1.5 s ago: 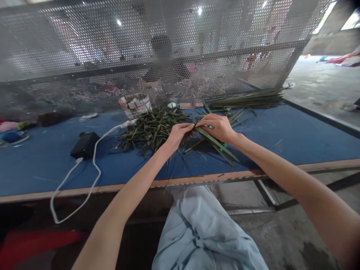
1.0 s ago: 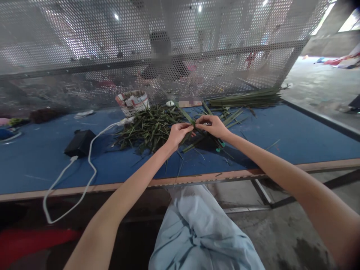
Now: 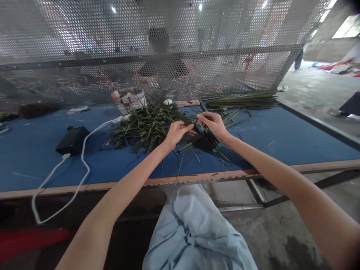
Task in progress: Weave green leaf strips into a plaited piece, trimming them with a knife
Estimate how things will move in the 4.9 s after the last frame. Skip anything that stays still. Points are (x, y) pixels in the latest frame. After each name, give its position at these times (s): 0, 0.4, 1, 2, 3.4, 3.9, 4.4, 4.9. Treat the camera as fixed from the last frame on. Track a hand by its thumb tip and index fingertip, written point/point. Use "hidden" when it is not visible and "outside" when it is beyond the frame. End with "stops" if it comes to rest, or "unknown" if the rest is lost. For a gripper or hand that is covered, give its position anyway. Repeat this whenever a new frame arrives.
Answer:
plaited green leaf piece: (195, 125) (189, 129) (191, 127) stops
left hand: (196, 124)/(194, 127) (191, 132)/(194, 133) (194, 129)/(196, 129) (194, 127)/(195, 130) (196, 132)/(197, 133) (196, 132)/(191, 128) (193, 128)/(195, 130) (196, 127)/(197, 131)
right hand: (197, 116)/(197, 121) (188, 131)/(189, 128) (191, 124)/(194, 129) (194, 127)/(194, 127) (192, 129)/(196, 130) (192, 128)/(197, 132) (192, 125)/(198, 131) (192, 127)/(195, 131)

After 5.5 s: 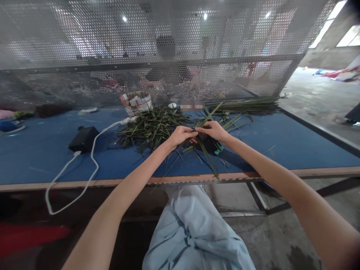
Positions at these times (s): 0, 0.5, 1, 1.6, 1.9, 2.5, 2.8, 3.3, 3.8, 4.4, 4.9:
plaited green leaf piece: (195, 130) (197, 129) (197, 126) (193, 124) (196, 125) (196, 125) (196, 125) (195, 125) (192, 126) stops
left hand: (201, 134)/(199, 136) (200, 130)/(199, 137) (197, 127)/(196, 135) (194, 123)/(193, 131) (198, 129)/(198, 135) (197, 126)/(197, 133) (198, 127)/(197, 133) (199, 127)/(197, 134) (194, 123)/(192, 132) (190, 121)/(190, 130) (191, 121)/(190, 129)
right hand: (195, 129)/(202, 135) (195, 126)/(202, 133) (200, 122)/(198, 120) (202, 119)/(200, 121) (198, 123)/(198, 126) (196, 124)/(195, 124) (197, 124)/(197, 119) (197, 123)/(196, 122) (194, 131)/(189, 126) (193, 133)/(190, 123) (194, 133)/(190, 123)

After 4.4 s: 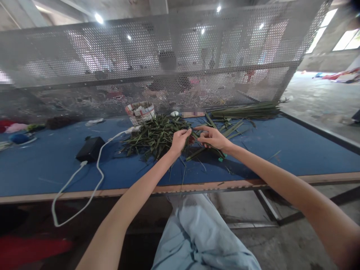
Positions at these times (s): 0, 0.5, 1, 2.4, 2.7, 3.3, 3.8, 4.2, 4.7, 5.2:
left hand: (193, 129)/(194, 137) (194, 129)/(193, 136) (196, 130)/(193, 133) (198, 131)/(197, 134) (193, 130)/(193, 134) (198, 133)/(197, 136) (197, 133)/(199, 135) (200, 135)/(200, 134) (200, 133)/(200, 134) (195, 133)/(201, 136)
right hand: (197, 140)/(193, 130) (197, 140)/(193, 130) (198, 137)/(198, 139) (199, 133)/(200, 136) (200, 134)/(198, 134) (199, 135)/(198, 135) (199, 133)/(200, 137) (199, 133)/(202, 138) stops

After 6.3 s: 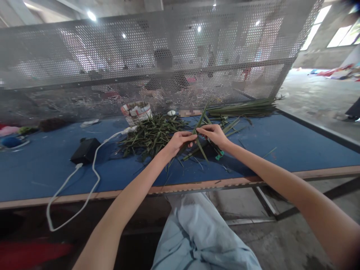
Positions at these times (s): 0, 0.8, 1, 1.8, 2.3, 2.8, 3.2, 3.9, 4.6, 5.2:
plaited green leaf piece: (196, 133) (194, 132) (193, 132) (196, 133) (195, 132) (195, 134) (193, 133) (190, 133) (184, 139) (184, 139)
black and teal utility knife: (213, 149) (213, 149) (213, 149) (213, 149) (213, 149) (213, 149) (213, 149) (213, 149) (208, 143) (201, 143)
left hand: (199, 136)/(195, 141) (194, 131)/(191, 137) (194, 131)/(191, 136) (199, 135)/(198, 139) (198, 134)/(196, 139) (199, 136)/(195, 141) (194, 130)/(193, 136) (191, 128)/(190, 134) (186, 134)/(186, 138) (184, 137)/(187, 140)
right hand: (197, 129)/(200, 137) (201, 125)/(200, 128) (202, 126)/(202, 129) (196, 129)/(201, 134) (195, 130)/(200, 136) (196, 130)/(201, 138) (196, 137)/(190, 133) (196, 140)/(188, 131) (204, 132)/(212, 136) (195, 139)/(197, 145)

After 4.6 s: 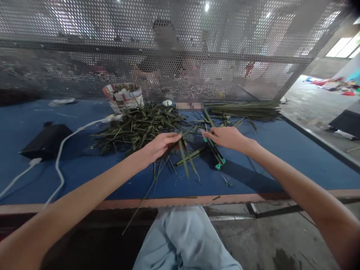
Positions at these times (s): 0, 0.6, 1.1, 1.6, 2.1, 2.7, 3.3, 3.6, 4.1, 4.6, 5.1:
black and teal utility knife: (210, 150) (205, 156) (206, 161) (206, 162) (206, 161) (207, 161) (207, 162) (207, 165) (207, 172) (208, 175) (219, 197)
left hand: (183, 135)/(183, 139) (182, 140)/(185, 143) (183, 141)/(184, 143) (183, 141)/(185, 143) (183, 142)/(185, 142) (184, 142)/(186, 143) (184, 143)/(187, 145) (186, 144)/(188, 148) (187, 143)/(188, 147) (186, 142)/(188, 146) (182, 137)/(183, 141)
right hand: (205, 134)/(213, 139) (196, 145)/(197, 152) (196, 149)/(193, 154) (195, 150)/(192, 154) (196, 150)/(190, 154) (196, 151)/(189, 156) (196, 153)/(188, 157) (195, 157)/(190, 163) (194, 163)/(191, 171) (193, 168)/(188, 176) (205, 198)/(197, 212)

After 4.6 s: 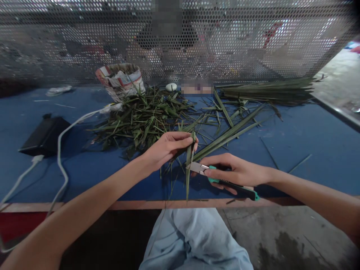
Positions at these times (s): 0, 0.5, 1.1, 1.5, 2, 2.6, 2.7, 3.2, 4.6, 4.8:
plaited green leaf piece: (193, 141) (187, 136) (191, 138) (191, 138) (192, 136) (193, 135) (192, 135) (194, 137) stops
black and teal utility knife: (224, 181) (239, 209) (225, 167) (224, 166) (223, 166) (220, 166) (220, 166) (221, 168) (227, 171) (223, 172)
left hand: (196, 139)/(198, 143) (190, 132)/(192, 136) (193, 137)/(194, 138) (193, 137)/(195, 135) (195, 135)/(194, 132) (194, 135)/(196, 135) (195, 134)/(196, 136) (196, 135)/(199, 136) stops
right hand: (206, 173)/(199, 180) (224, 216)/(212, 229) (207, 150)/(209, 159) (208, 148)/(211, 158) (207, 147)/(209, 157) (205, 147)/(205, 155) (205, 147)/(205, 156) (205, 149)/(201, 157) (207, 157)/(205, 169) (206, 157)/(204, 168)

